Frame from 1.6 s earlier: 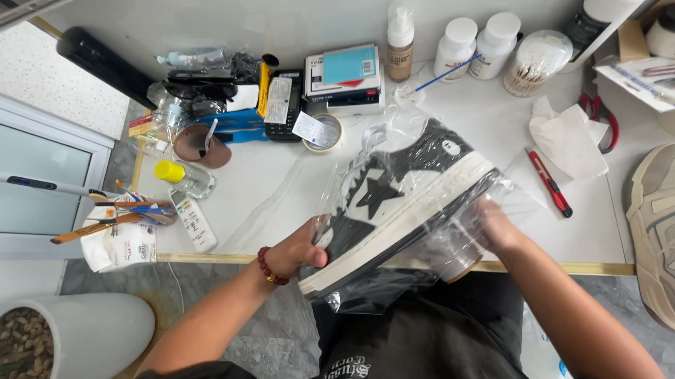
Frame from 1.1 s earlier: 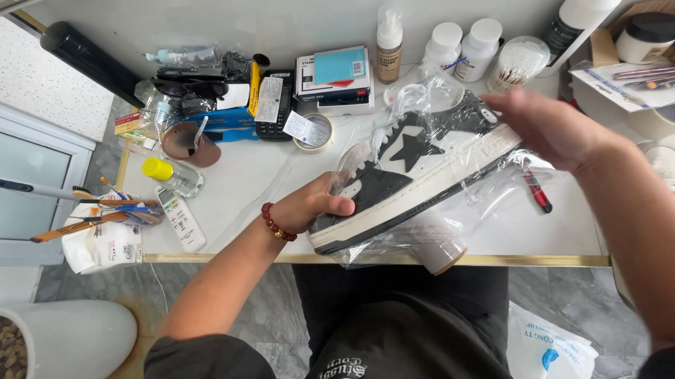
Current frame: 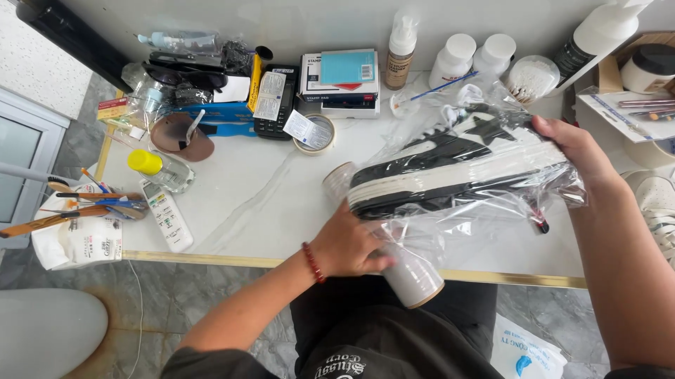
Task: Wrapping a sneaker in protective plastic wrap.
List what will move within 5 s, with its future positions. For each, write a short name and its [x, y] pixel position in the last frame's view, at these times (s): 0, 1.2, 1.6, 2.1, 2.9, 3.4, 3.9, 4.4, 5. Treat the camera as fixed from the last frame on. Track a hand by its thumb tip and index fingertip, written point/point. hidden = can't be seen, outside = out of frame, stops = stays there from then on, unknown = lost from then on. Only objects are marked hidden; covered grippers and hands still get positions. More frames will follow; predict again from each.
black and white star sneaker: [464, 163] [446, 189] [451, 192] [429, 192] [431, 189] stops
roll of clear plastic wrap: [385, 237] [283, 275] [259, 249] [227, 203] [251, 213] [254, 190] [278, 205] stops
left hand: [396, 264]/[403, 232] [302, 283]/[287, 257] [248, 255]/[283, 247] [205, 202]/[248, 191] [252, 215]/[234, 189] [296, 210]/[289, 189] [336, 231]/[346, 221] [371, 226]/[381, 224] [369, 224]/[362, 228]
right hand: [541, 120]/[524, 128] [493, 159]/[485, 137] [500, 171]/[498, 149] [490, 183]/[492, 160] [488, 184]/[504, 162] [504, 188]/[509, 172] [512, 251]/[518, 233] [502, 236]/[494, 230] [493, 235]/[495, 235]

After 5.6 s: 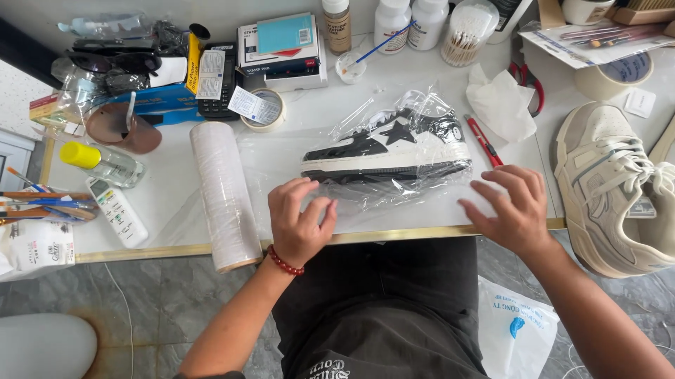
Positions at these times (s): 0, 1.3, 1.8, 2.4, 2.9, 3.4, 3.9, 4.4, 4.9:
black and white star sneaker: [392, 144] [391, 148] [396, 148] [405, 158] [413, 167] [398, 160] [413, 155] stops
roll of clear plastic wrap: [226, 196] [226, 196] [226, 196] [226, 196] [226, 196] [250, 190] [273, 185] [228, 197] [211, 206]
red utility knife: [485, 143] [485, 143] [485, 143] [485, 143] [485, 143] [485, 143] [517, 143] [535, 137] [300, 158]
left hand: [335, 200]/[327, 202] [389, 182]/[395, 167] [400, 190]/[402, 169] [401, 193]/[400, 152] [401, 200]/[409, 152] [349, 236]/[363, 224] [254, 183]/[231, 159] [252, 181]/[216, 141] [261, 176]/[254, 148]
right hand: [463, 196]/[471, 188] [434, 186]/[443, 153] [437, 189]/[450, 154] [437, 190]/[454, 133] [438, 198]/[456, 149] [447, 202]/[467, 147] [532, 164]/[533, 158] [525, 174]/[535, 164] [294, 195]/[300, 158]

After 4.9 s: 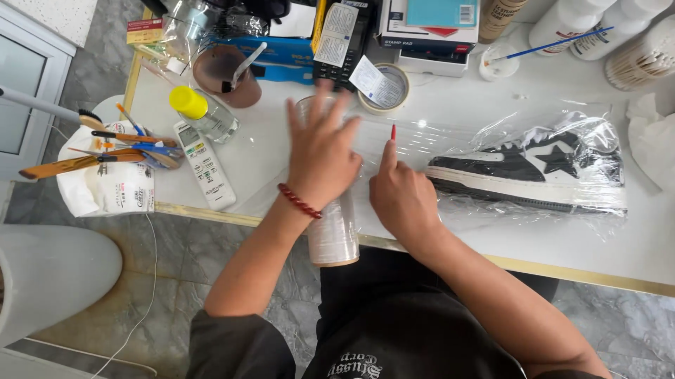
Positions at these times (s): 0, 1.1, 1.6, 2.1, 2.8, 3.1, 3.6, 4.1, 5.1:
black and white star sneaker: [536, 172] [536, 172] [536, 172] [536, 172] [536, 172] [536, 172] [536, 172] [536, 172] [511, 168]
roll of clear plastic wrap: [328, 184] [332, 181] [311, 185] [253, 190] [193, 227] [142, 194] [216, 125] [201, 142] [201, 142]
red utility knife: [392, 142] [403, 223] [522, 257] [492, 240] [399, 220] [422, 262] [634, 193] [622, 187] [622, 187]
left hand: [352, 153]/[355, 121] [358, 173]/[378, 126] [329, 156]/[289, 98] [247, 170]/[201, 122] [194, 239]/[102, 166] [141, 216]/[39, 170] [253, 156]/[144, 120] [262, 194]/[182, 207] [414, 187]/[413, 188]
right hand: [379, 181]/[396, 143] [405, 262]/[408, 223] [508, 295]/[513, 267] [488, 269]/[481, 257] [421, 247]/[404, 233] [444, 267]/[431, 255] [609, 222]/[611, 212] [523, 258]/[530, 248] [529, 213]/[528, 216]

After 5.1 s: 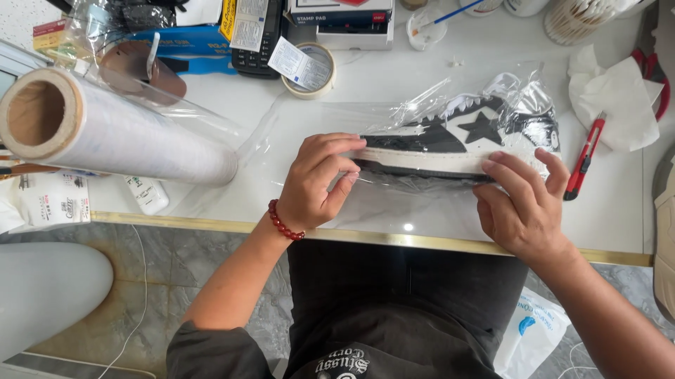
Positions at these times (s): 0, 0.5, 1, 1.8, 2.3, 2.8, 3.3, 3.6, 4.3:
black and white star sneaker: [462, 140] [461, 137] [473, 136] [493, 133] [491, 136] [490, 137] [480, 140] [479, 146] [479, 150]
left hand: [354, 172]/[351, 173] [356, 161]/[351, 161] [433, 185]/[437, 150] [440, 183]/[451, 155] [516, 164]/[507, 163] [523, 191]/[540, 132] [508, 171]/[504, 158] [526, 176]/[519, 168] [439, 194]/[440, 143]
right hand: [484, 187]/[481, 190] [444, 181]/[459, 159] [437, 186]/[467, 158] [523, 196]/[560, 159] [524, 194]/[554, 157] [535, 199]/[548, 130] [521, 201]/[552, 117] [529, 197]/[552, 122] [456, 206]/[466, 129]

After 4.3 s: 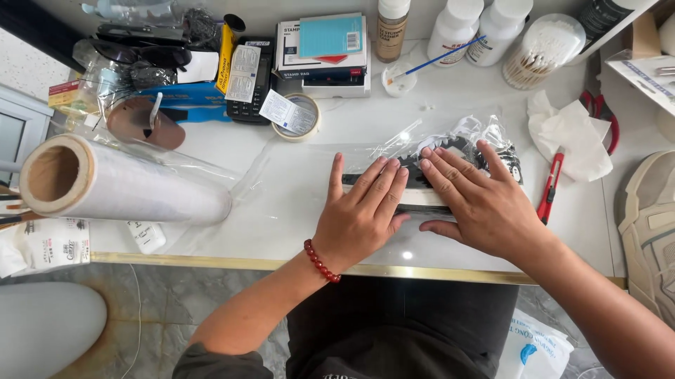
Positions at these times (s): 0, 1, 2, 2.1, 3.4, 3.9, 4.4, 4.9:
black and white star sneaker: [432, 181] [436, 229] [442, 223] [436, 217] [430, 216] [431, 215] [425, 215] [424, 212]
left hand: [407, 220]/[404, 174] [281, 217]/[294, 188] [324, 248]/[316, 218] [330, 249]/[317, 219] [351, 174]/[353, 171] [369, 176]/[363, 160] [376, 176]/[377, 177] [409, 230]/[407, 173]
right hand: [423, 231]/[426, 160] [502, 258]/[528, 192] [496, 260]/[511, 195] [485, 258]/[496, 190] [522, 193]/[516, 200] [477, 195]/[502, 159] [457, 194]/[466, 193] [444, 195]/[450, 195]

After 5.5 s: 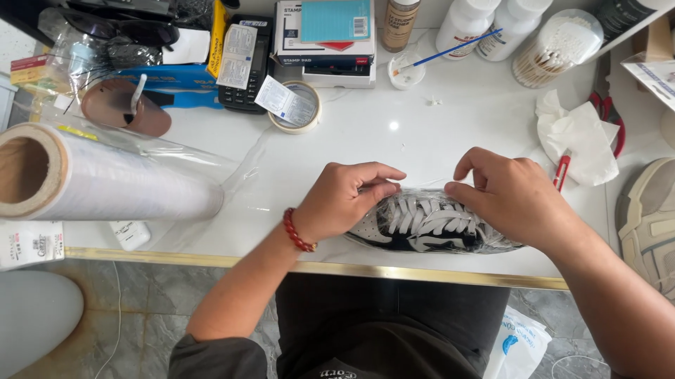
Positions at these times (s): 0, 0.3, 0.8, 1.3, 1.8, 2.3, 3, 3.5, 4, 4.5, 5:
left hand: [390, 184]/[398, 174] [384, 233]/[382, 194] [374, 210]/[365, 207] [405, 206]/[412, 184] [451, 196]/[448, 182] [444, 216]/[434, 182] [336, 203]/[349, 181] [330, 235]/[329, 213] [338, 241]/[329, 213] [339, 209]/[343, 183] [354, 197]/[359, 183]
right hand: [446, 188]/[460, 180] [432, 204]/[435, 186] [434, 192]/[441, 191] [487, 162]/[472, 151] [499, 206]/[492, 187] [486, 235]/[493, 195] [431, 235]/[437, 206] [380, 238]/[383, 203] [376, 260]/[380, 197] [359, 250]/[364, 191] [591, 250]/[579, 193]

